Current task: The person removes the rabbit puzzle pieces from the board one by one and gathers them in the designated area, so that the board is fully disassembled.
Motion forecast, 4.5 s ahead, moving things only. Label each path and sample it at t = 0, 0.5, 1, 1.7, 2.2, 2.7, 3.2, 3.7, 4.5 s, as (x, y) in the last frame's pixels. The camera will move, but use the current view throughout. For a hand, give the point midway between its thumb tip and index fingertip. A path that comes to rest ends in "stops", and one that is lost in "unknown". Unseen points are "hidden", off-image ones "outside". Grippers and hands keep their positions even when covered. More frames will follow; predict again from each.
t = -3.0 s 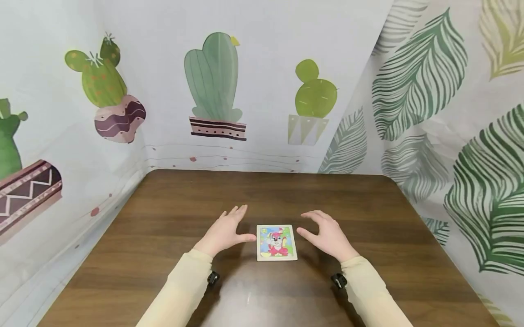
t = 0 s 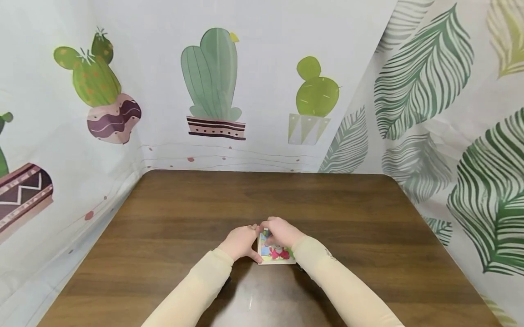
blue and green corner puzzle piece: (266, 233) (266, 233) (265, 232) (272, 228) (300, 228) (308, 232) stops
right hand: (263, 240) (263, 239) (262, 236) (270, 232) (298, 232) (308, 235) (307, 235) (302, 229) (271, 238)

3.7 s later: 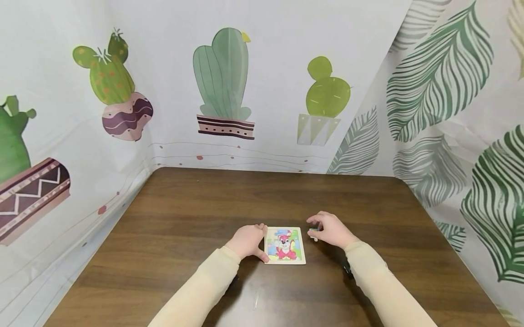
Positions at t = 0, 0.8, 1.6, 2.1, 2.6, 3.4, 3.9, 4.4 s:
blue and pink puzzle piece: (283, 234) (283, 234) (280, 234) (279, 232) (281, 232) (283, 232) (293, 232) (314, 232)
right hand: (309, 229) (278, 237) (275, 239) (275, 238) (278, 236) (282, 229) (294, 229) (315, 228)

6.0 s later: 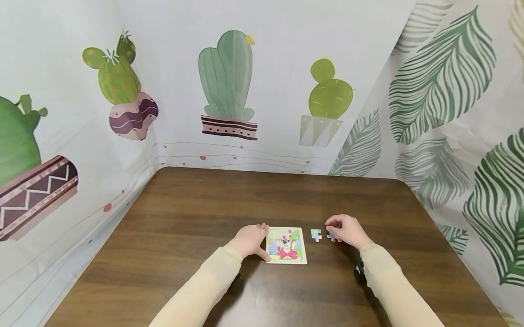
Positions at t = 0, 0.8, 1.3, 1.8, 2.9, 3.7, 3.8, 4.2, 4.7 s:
right hand: (328, 229) (294, 236) (293, 237) (293, 236) (291, 239) (292, 233) (292, 231) (293, 233) (294, 240)

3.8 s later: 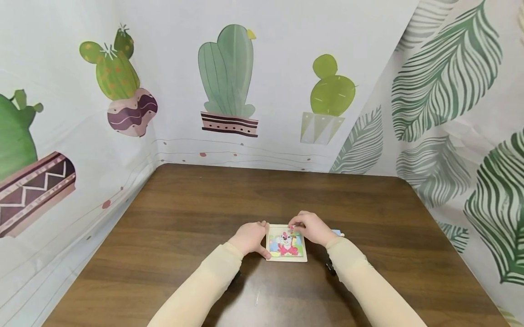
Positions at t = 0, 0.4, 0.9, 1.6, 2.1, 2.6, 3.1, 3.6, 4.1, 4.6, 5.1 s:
green corner puzzle piece: (296, 228) (298, 228) (298, 232) (308, 225) (330, 226) (347, 229) (351, 233) stops
right hand: (292, 230) (293, 231) (294, 238) (302, 226) (325, 224) (345, 229) (352, 233) (354, 234) (350, 230) (330, 228) (310, 228)

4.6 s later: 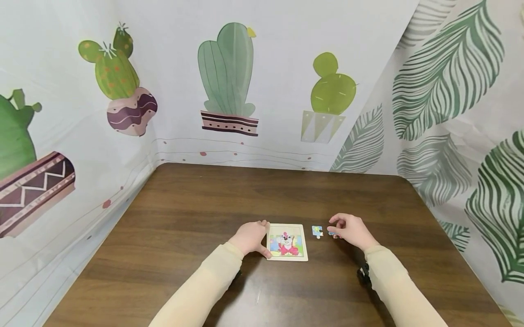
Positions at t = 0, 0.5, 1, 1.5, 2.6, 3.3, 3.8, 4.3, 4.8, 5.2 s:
pale multicolored edge puzzle piece: (276, 239) (276, 239) (276, 239) (276, 239) (279, 238) (282, 237) (295, 239) (312, 242) (319, 245) (319, 245)
right hand: (331, 227) (311, 227) (290, 234) (277, 239) (278, 240) (280, 236) (296, 237) (316, 241) (322, 243) (322, 243)

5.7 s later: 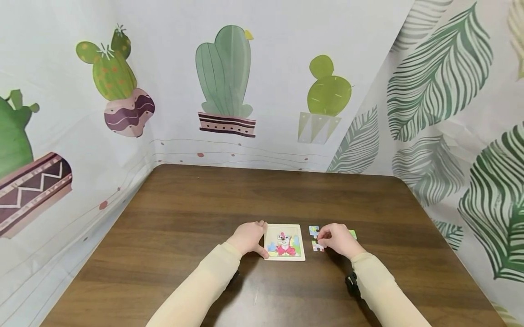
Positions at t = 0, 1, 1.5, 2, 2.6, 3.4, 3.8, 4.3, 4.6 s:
rabbit face puzzle piece: (283, 240) (283, 240) (285, 239) (285, 238) (285, 239) (285, 239) (286, 239) (294, 241) (303, 244)
right hand: (320, 243) (293, 238) (283, 239) (282, 242) (282, 241) (286, 235) (286, 234) (296, 236) (306, 239)

